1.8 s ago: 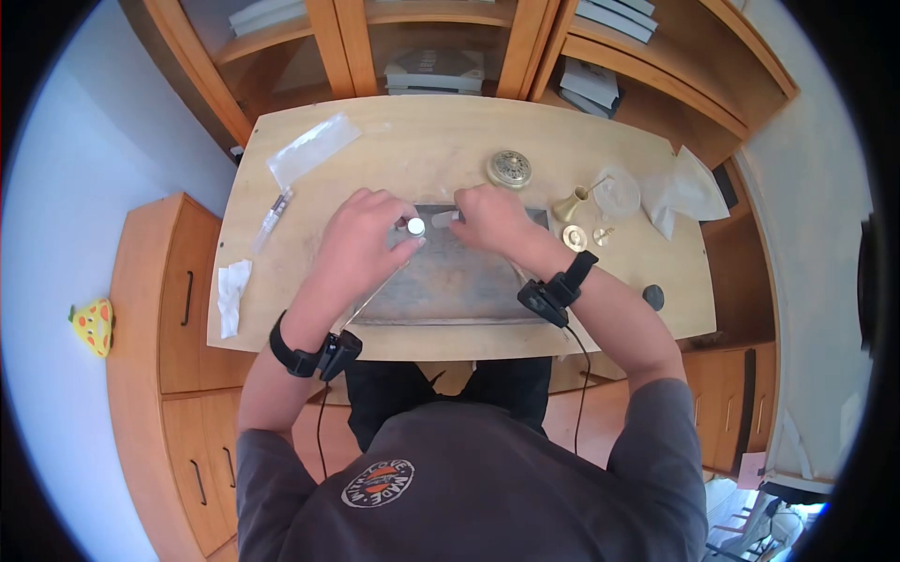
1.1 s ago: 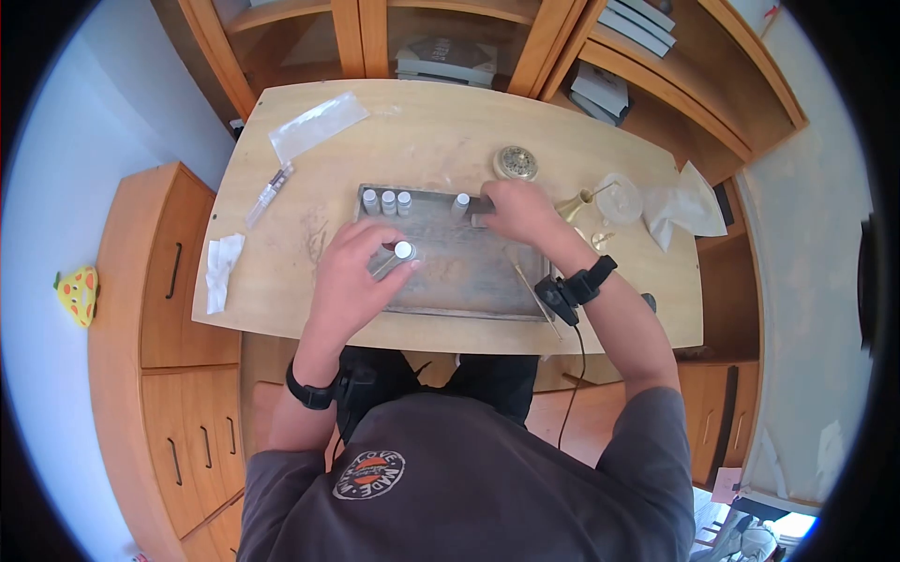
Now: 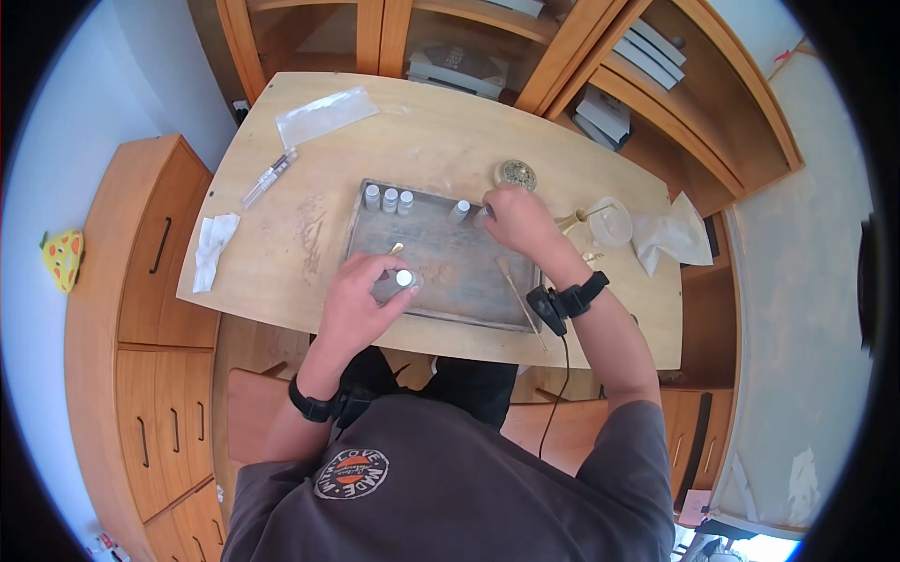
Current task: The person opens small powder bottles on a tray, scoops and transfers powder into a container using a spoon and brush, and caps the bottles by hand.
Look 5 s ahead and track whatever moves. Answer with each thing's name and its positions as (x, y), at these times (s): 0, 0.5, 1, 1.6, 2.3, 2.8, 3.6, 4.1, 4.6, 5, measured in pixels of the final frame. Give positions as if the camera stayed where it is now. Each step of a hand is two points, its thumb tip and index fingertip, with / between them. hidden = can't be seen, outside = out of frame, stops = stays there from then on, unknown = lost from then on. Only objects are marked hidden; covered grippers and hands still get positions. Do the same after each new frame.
small glass powder bottle: (398, 284) (420, 276) (441, 260) (439, 256) (435, 257) (439, 259) (430, 247) (425, 251) (421, 252) (434, 276)
small silver bottle cap: (404, 278) (426, 271) (459, 250) (459, 248) (513, 247) (572, 296) (568, 304) stops
left hand: (410, 290)/(404, 269) (430, 283)/(421, 264) (444, 275)/(433, 248) (437, 270)/(430, 248) (429, 273)/(425, 250) (442, 270)/(436, 252) (436, 250)/(425, 241) (433, 254)/(419, 249) (428, 254)/(412, 244) (435, 285)/(433, 266)
right hand: (489, 217)/(495, 213) (476, 228)/(491, 218) (454, 243)/(471, 254) (459, 261)/(462, 243) (509, 264)/(506, 243) (570, 299)/(571, 287) (565, 304)/(567, 296) stops

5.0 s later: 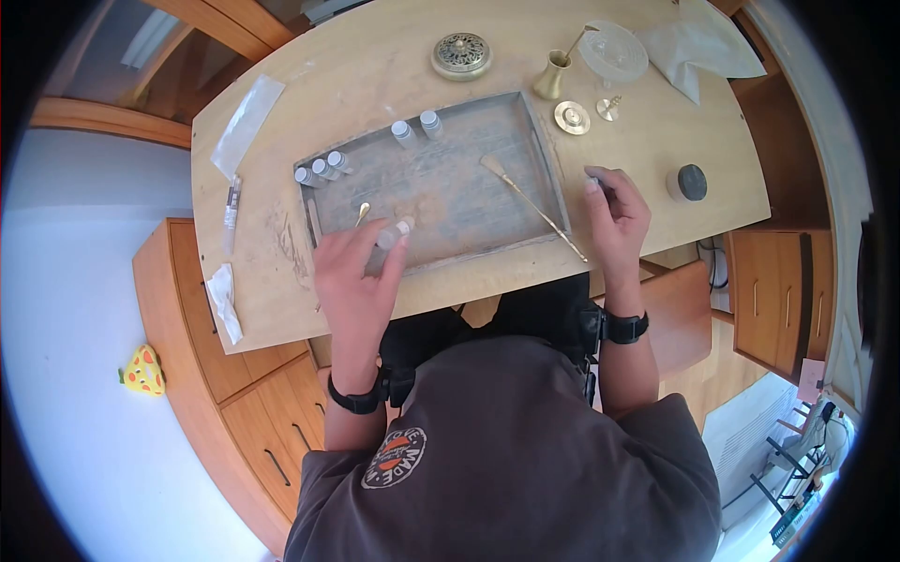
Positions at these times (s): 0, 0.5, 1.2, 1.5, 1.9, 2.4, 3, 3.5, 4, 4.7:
small glass powder bottle: (394, 233) (399, 238) (394, 242) (372, 221) (396, 231) (400, 240) (400, 246) (396, 234) (409, 235) (367, 155)
small silver bottle cap: (592, 181) (593, 181) (598, 183) (601, 184) (424, 226) (425, 229) (422, 234) (420, 220) (421, 227) (363, 147)
left hand: (401, 242)/(386, 223) (405, 246)/(394, 228) (399, 251)/(389, 229) (377, 241)/(362, 222) (397, 250)/(381, 224) (402, 254)/(389, 229) (406, 258)/(396, 236) (402, 251)/(386, 227) (407, 247)/(399, 222) (368, 157)/(360, 143)

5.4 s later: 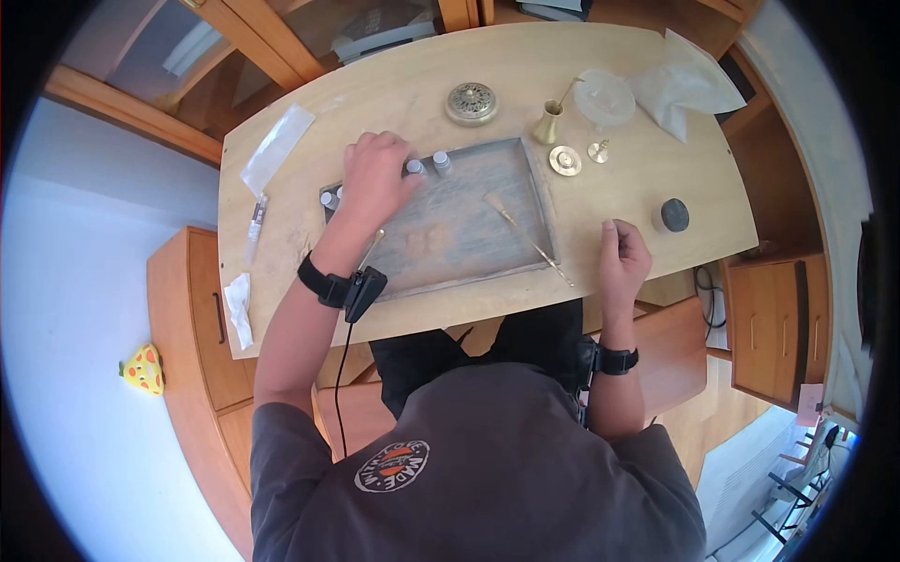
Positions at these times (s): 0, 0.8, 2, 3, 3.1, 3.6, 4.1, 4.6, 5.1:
small glass powder bottle: (416, 173) (435, 258) (408, 244) (405, 233) (407, 235) (401, 231) (408, 235) stops
small silver bottle cap: (413, 166) (448, 252) (429, 233) (446, 231) (443, 227) (435, 223) (426, 235) (434, 223) (431, 230)
left hand: (415, 180)/(413, 159) (439, 265)/(432, 244) (410, 255)/(399, 238) (413, 242)/(403, 229) (414, 243)/(404, 230) (412, 242)/(403, 228) (413, 244)/(404, 231) (407, 239)/(396, 224) (404, 248)/(397, 231)
right hand: (606, 224)/(604, 226) (433, 259)/(453, 244) (434, 242)/(432, 224) (452, 241)/(453, 225) (446, 240)/(447, 223) (439, 238)/(436, 222) stops

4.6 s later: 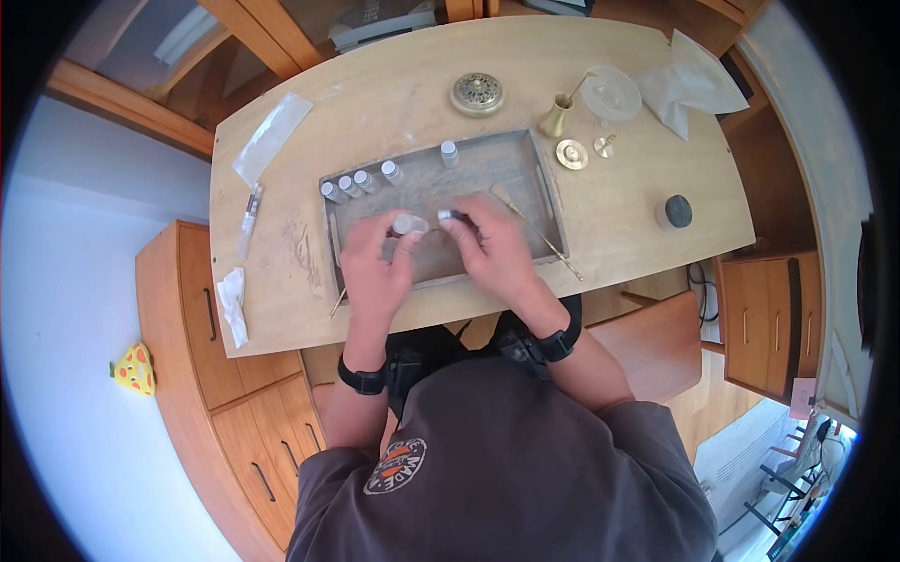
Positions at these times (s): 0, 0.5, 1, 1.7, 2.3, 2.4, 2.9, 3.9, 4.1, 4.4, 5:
small glass powder bottle: (409, 225) (413, 230) (416, 237) (418, 231) (437, 236) (441, 236) (412, 163) (421, 163) stops
small glass powder bottle: (450, 156) (450, 156) (450, 156) (450, 156) (450, 156) (450, 156) (450, 156) (450, 156) (450, 156) (447, 159) (435, 199)
small silver bottle cap: (444, 215) (442, 222) (441, 230) (444, 223) (455, 227) (456, 229) (416, 155) stops
small silver bottle cap: (449, 148) (449, 148) (449, 148) (449, 148) (449, 148) (449, 148) (449, 148) (449, 148) (449, 148) (452, 154) (449, 192)
left hand: (415, 231)/(405, 215) (412, 241)/(404, 223) (416, 250)/(409, 229) (418, 244)/(409, 222) (433, 250)/(433, 226) (436, 249)/(439, 223) (416, 169)/(413, 151) (420, 171)/(422, 148) (436, 166)/(435, 137) (449, 170)/(447, 147) (448, 241)/(445, 214)
right hand: (448, 228)/(447, 213) (449, 232)/(445, 210) (447, 236)/(443, 219) (450, 228)/(449, 223) (450, 237)/(459, 234) (448, 239)/(459, 234) (458, 231)/(464, 224) (465, 227)/(463, 224) (463, 230)/(463, 226) (471, 220)/(473, 216) (451, 226)/(468, 231)

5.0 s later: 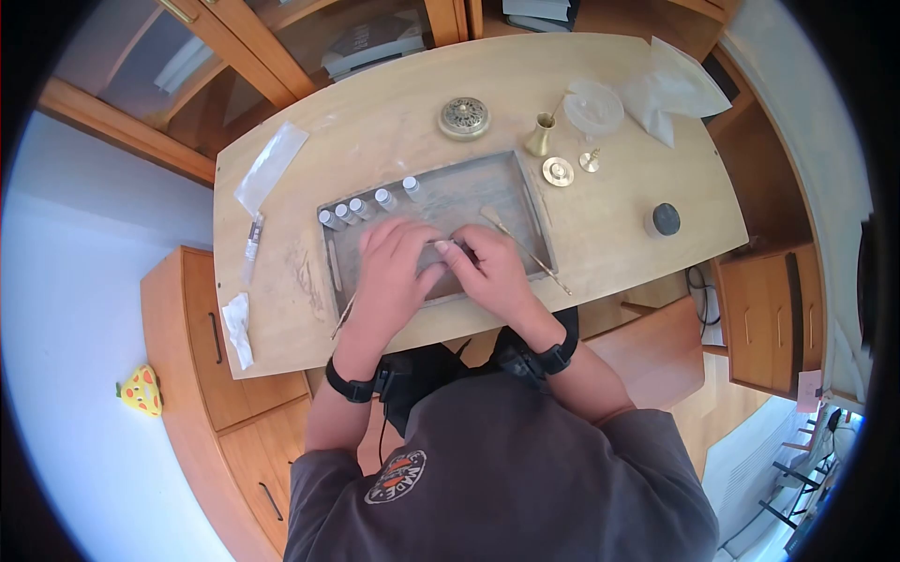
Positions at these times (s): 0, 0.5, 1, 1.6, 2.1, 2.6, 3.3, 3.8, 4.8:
small glass powder bottle: (426, 224) (416, 260) (415, 259) (420, 263) (403, 260) (410, 251) (408, 245) (401, 245) (370, 246)
small silver bottle cap: (438, 217) (437, 252) (437, 250) (440, 255) (453, 236) (444, 241) (429, 244) (430, 236) (436, 240)
left hand: (438, 263)/(434, 238) (419, 272)/(408, 254) (417, 269)/(409, 253) (401, 262)/(404, 264) (410, 263)/(399, 248) (414, 257)/(404, 238) (411, 251)/(400, 232) (406, 252)/(395, 232) (349, 246)/(361, 224)
right hand: (440, 249)/(457, 253) (434, 261)/(436, 250) (440, 259)/(430, 243) (445, 261)/(429, 244) (457, 246)/(448, 227) (447, 250)/(442, 231) (438, 249)/(432, 233) (432, 247)/(426, 230) (439, 251)/(438, 230)

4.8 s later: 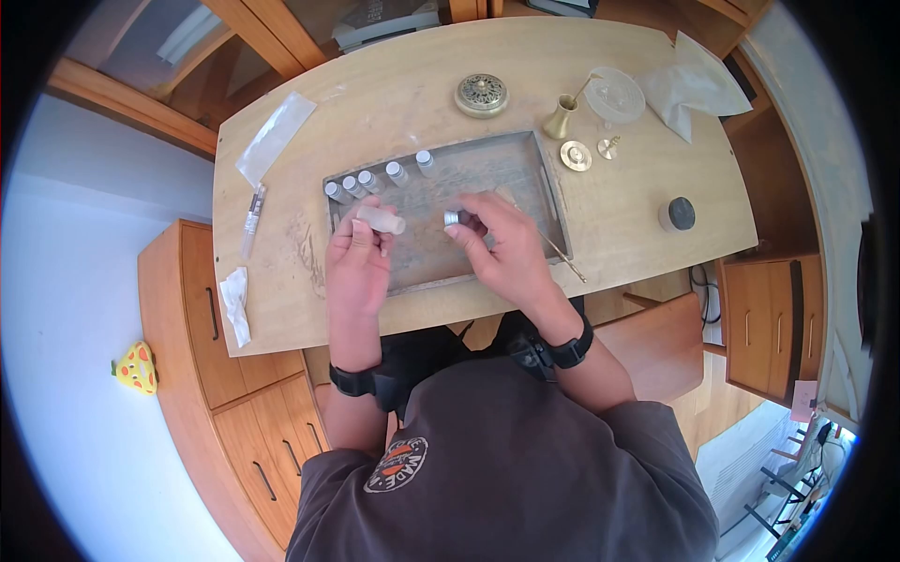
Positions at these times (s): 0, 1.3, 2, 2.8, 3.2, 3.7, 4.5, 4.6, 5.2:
small glass powder bottle: (380, 221) (418, 233) (433, 233) (428, 237) (428, 238) (430, 240) (452, 156) (448, 161) hidden
small silver bottle cap: (451, 218) (440, 229) (459, 223) (450, 229) (452, 231) (454, 229) (455, 149) (451, 151) hidden
left hand: (357, 220)/(371, 198) (403, 234)/(416, 229) (432, 246)/(424, 226) (430, 249)/(420, 225) (428, 251)/(418, 226) (431, 255)/(420, 229) (427, 252)/(419, 246) stops
right hand: (454, 230)/(454, 207) (448, 236)/(435, 217) (454, 212)/(459, 229) (445, 229)/(447, 224) (444, 242)/(447, 224) (442, 243)/(445, 222) (449, 166)/(456, 149) (446, 168)/(454, 148) (370, 192)/(369, 171)

